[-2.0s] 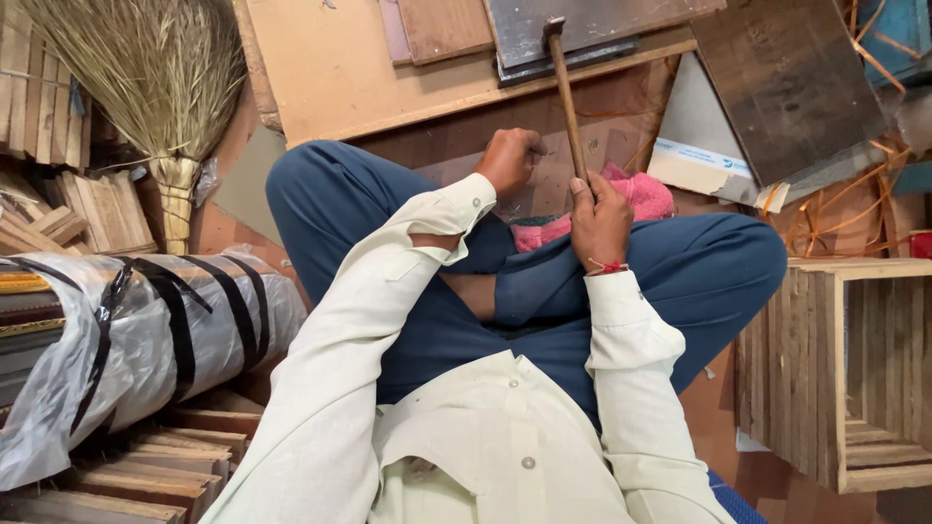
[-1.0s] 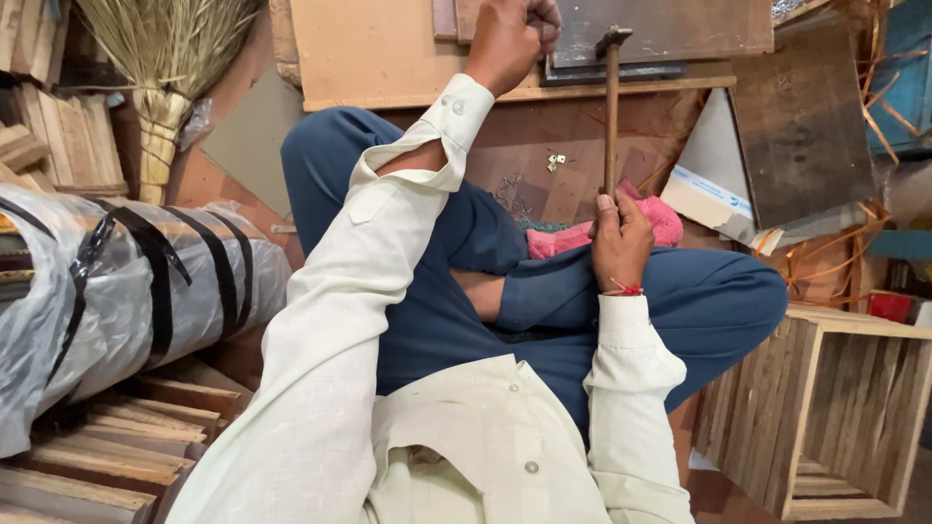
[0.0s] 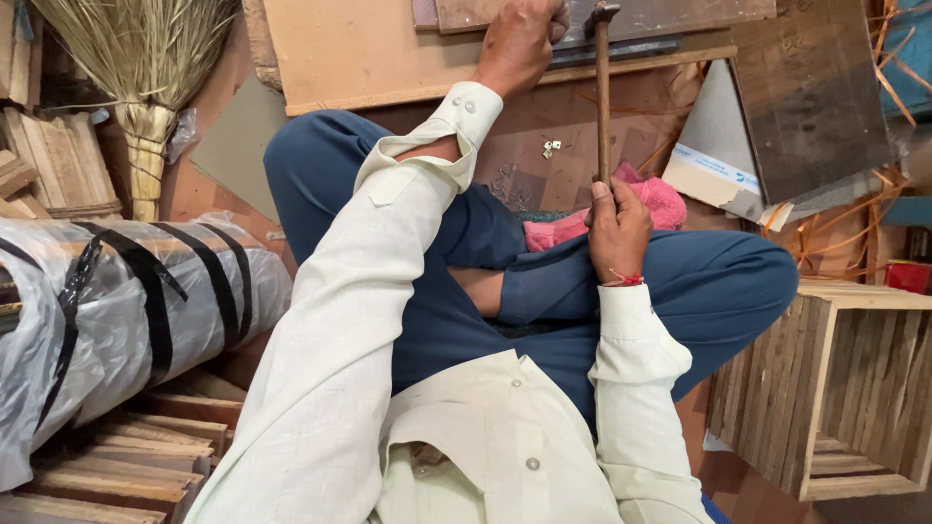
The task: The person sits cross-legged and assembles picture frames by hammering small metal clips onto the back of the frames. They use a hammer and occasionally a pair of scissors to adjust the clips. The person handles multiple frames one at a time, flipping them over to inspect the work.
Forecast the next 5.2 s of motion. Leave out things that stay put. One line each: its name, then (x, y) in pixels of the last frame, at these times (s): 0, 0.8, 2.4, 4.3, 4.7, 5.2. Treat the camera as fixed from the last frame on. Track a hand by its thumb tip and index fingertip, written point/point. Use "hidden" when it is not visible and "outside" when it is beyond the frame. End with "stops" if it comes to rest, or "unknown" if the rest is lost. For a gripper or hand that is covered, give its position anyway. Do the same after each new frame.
wooden-handled hammer: (604, 102) (608, 95) (605, 98) (546, 265) stops
dark glossy picture frame: (663, 15) (663, 15) (663, 15) hidden outside (523, 12)
small metal hanger clip: (556, 144) (556, 144) (556, 144) (569, 147) stops
left hand: (550, 26)/(556, 27) (554, 32)/(562, 28) (545, 10)/outside unknown
right hand: (599, 183)/(594, 183) (601, 194)/(603, 179) (614, 196)/(622, 173) (577, 142)/(572, 141) (587, 145)/(587, 121) (591, 152)/(583, 145)

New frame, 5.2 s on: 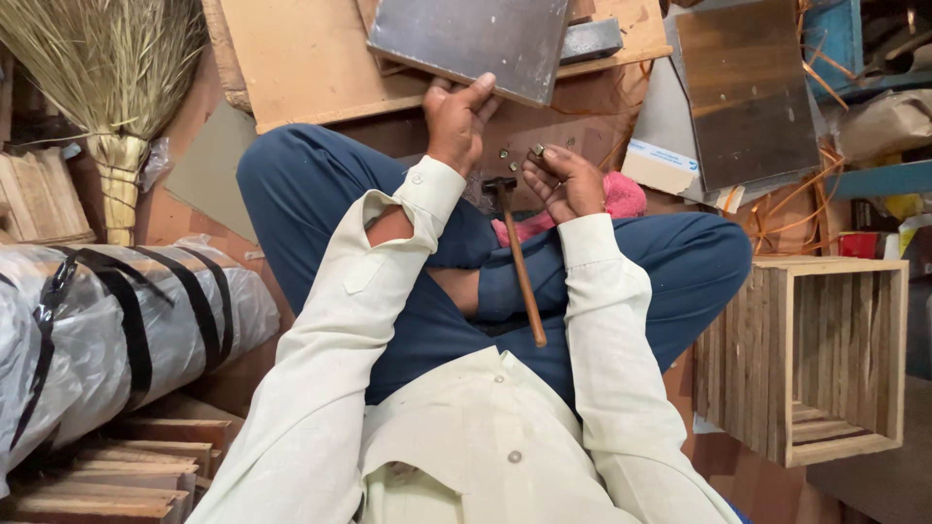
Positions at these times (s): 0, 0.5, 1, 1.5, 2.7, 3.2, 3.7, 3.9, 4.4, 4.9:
dark glossy picture frame: (473, 26) (494, 33) (521, 43) (523, 49) (527, 44) (526, 44) (526, 50) (527, 46) outside (512, 14)
small metal hanger clip: (537, 150) (536, 140) (528, 116) (533, 117) (534, 119) (526, 122) (535, 118) (529, 43) stops
left hand: (485, 78)/(474, 66) (483, 98)/(477, 80) (516, 116)/(517, 108) (519, 122)/(522, 127) (516, 129)/(524, 129) (515, 128)/(524, 128) (512, 129)/(521, 130) (479, 122)/(483, 118) (427, 32)/(421, 27) (438, 44)/(426, 40)
right hand: (554, 155)/(545, 149) (544, 146)/(541, 135) (544, 121)/(540, 119) (545, 124)/(537, 123) (544, 126)/(535, 126) (537, 124)/(530, 128) (543, 126)/(537, 129) (597, 119)/(595, 115) (594, 34)/(597, 42) (551, 98)/(555, 99)

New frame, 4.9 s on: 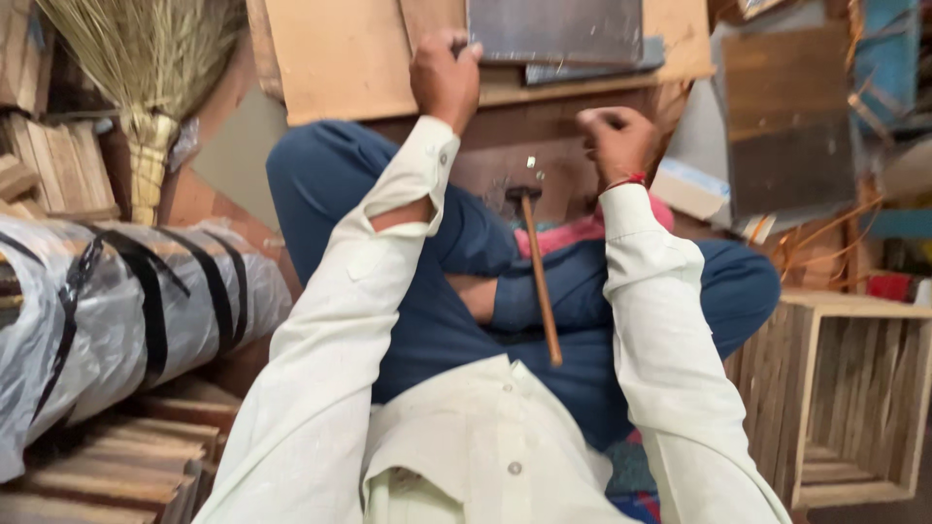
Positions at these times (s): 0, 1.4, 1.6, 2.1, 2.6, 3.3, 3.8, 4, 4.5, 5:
wooden-handled hammer: (539, 271) (539, 271) (539, 271) (539, 271) (539, 271) (542, 252) (619, 159) (618, 126) (605, 123) (605, 121)
dark glossy picture frame: (555, 22) (568, 3) stops
left hand: (477, 46)/(464, 42) (490, 58)/(478, 45) (512, 96)/(509, 82) (543, 146)/(543, 137) (546, 102)/(554, 101) (561, 40)/(567, 42) (563, 45)/(570, 47) (565, 43)/(570, 43) (564, 31)/(575, 25) (563, 46)/(570, 46)
right hand: (585, 110)/(589, 111) (507, 178)/(518, 169) (518, 159)/(528, 154) (548, 149)/(549, 144) (550, 166)/(557, 155) (535, 251)/(524, 243) (590, 242)/(585, 229) (600, 218)/(599, 205) (591, 208)/(593, 196) (587, 207)/(586, 199)

